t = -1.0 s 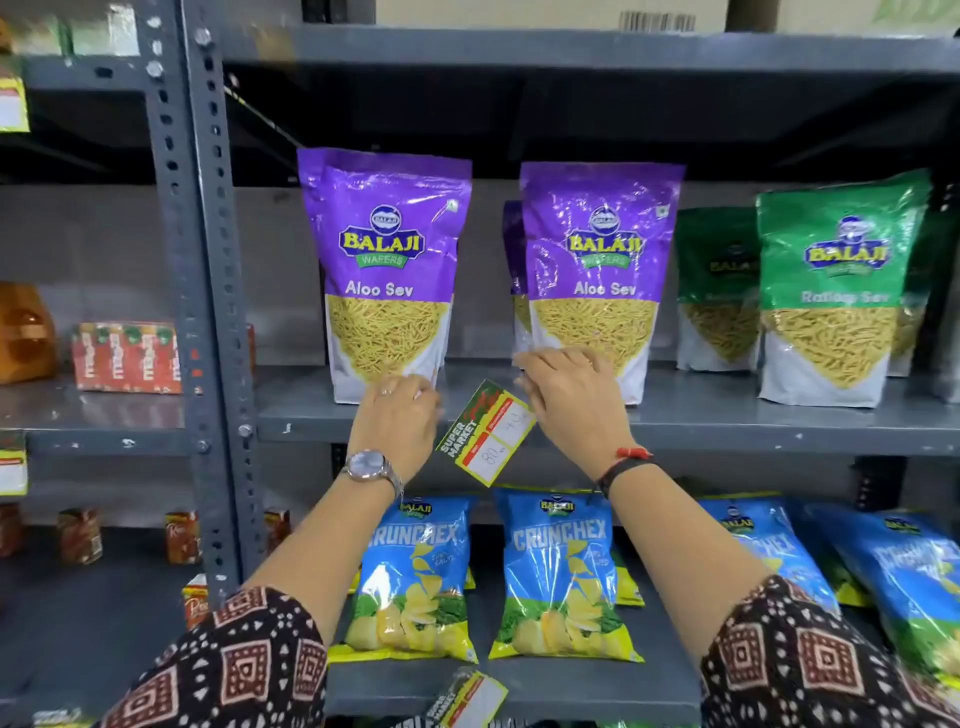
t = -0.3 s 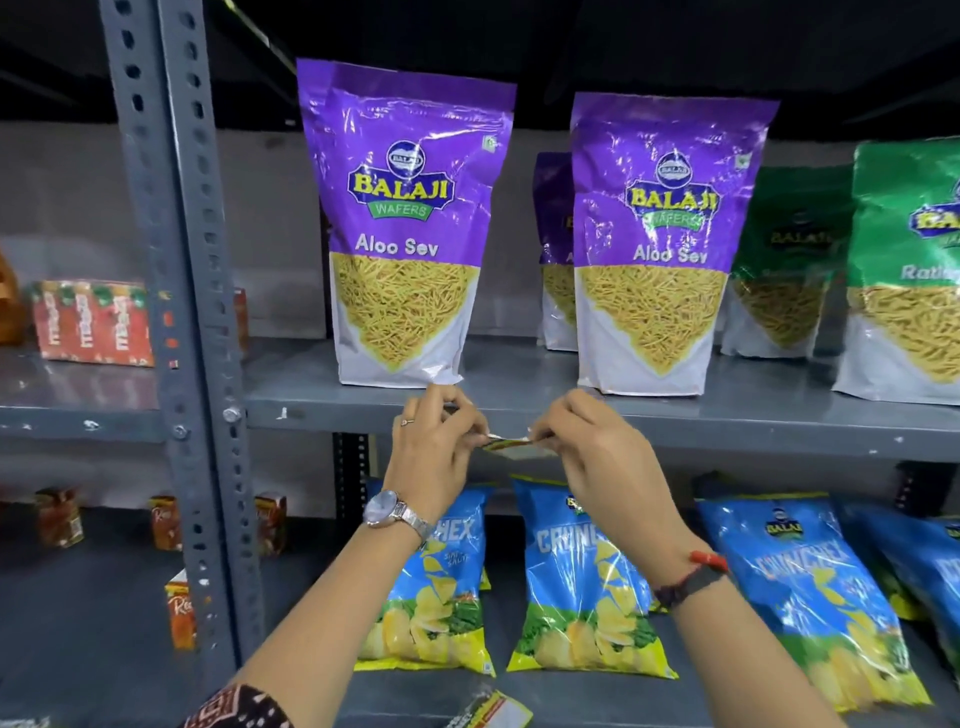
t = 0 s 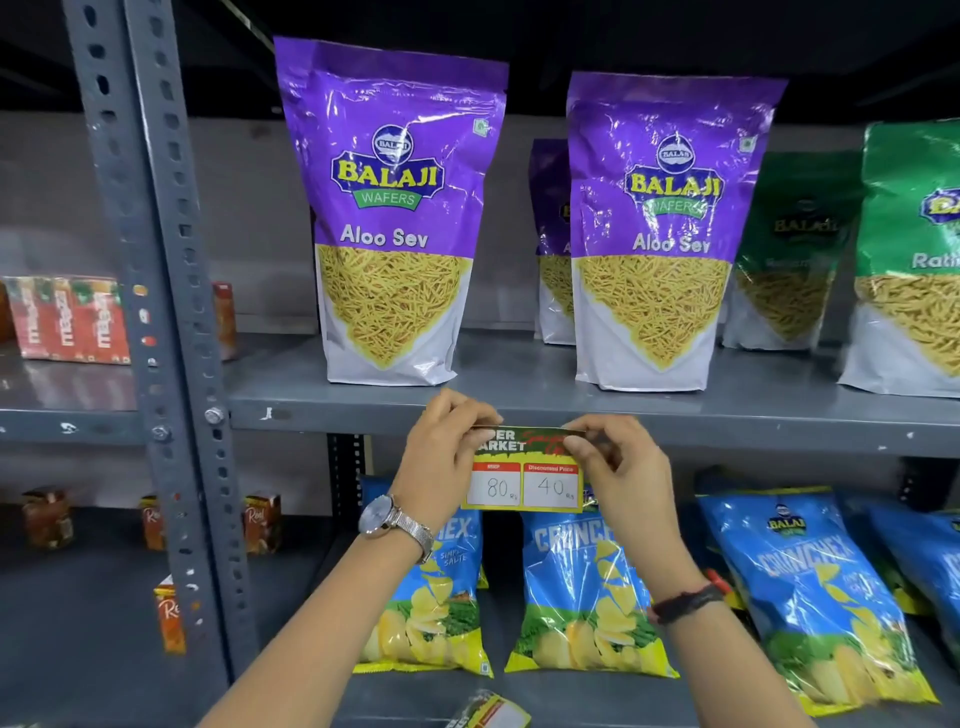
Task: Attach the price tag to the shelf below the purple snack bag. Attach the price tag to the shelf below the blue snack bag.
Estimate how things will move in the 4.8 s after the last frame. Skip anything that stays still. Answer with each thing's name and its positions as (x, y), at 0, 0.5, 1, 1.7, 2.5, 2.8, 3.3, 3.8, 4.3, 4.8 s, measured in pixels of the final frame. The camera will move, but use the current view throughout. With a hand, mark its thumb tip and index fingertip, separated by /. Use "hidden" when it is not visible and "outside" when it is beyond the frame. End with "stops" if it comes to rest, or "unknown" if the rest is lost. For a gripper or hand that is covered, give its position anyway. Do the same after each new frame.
yellow supermarket price tag marked 80/40: (522, 468) (516, 465) (520, 451) stops
yellow supermarket price tag marked 40: (492, 713) (492, 713) (492, 713) (492, 713) outside outside outside outside stops
left hand: (476, 424)/(494, 417) (472, 434)/(469, 414) (478, 411)/(470, 399) (458, 445)/(439, 438) outside outside outside (439, 727)/outside (438, 719)/outside (453, 723)/(440, 711)
right hand: (568, 437)/(563, 430) (560, 437)/(563, 442) (566, 419)/(573, 426) (557, 468)/(575, 473) outside outside outside outside outside (537, 723)/(554, 706)

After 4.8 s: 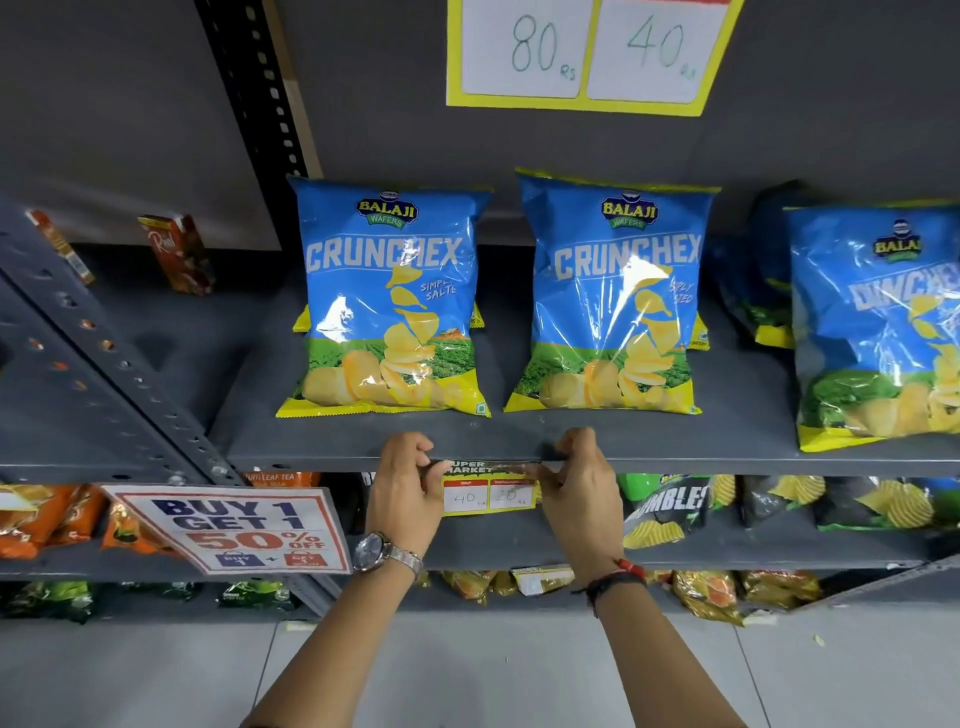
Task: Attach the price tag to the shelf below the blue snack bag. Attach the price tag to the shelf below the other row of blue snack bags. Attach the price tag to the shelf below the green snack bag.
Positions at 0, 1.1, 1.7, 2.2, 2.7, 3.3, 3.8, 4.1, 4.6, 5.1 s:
left hand: (447, 460)/(430, 452) outside outside outside outside outside outside outside outside outside
right hand: (541, 459)/(562, 445) outside outside outside outside outside outside outside outside outside

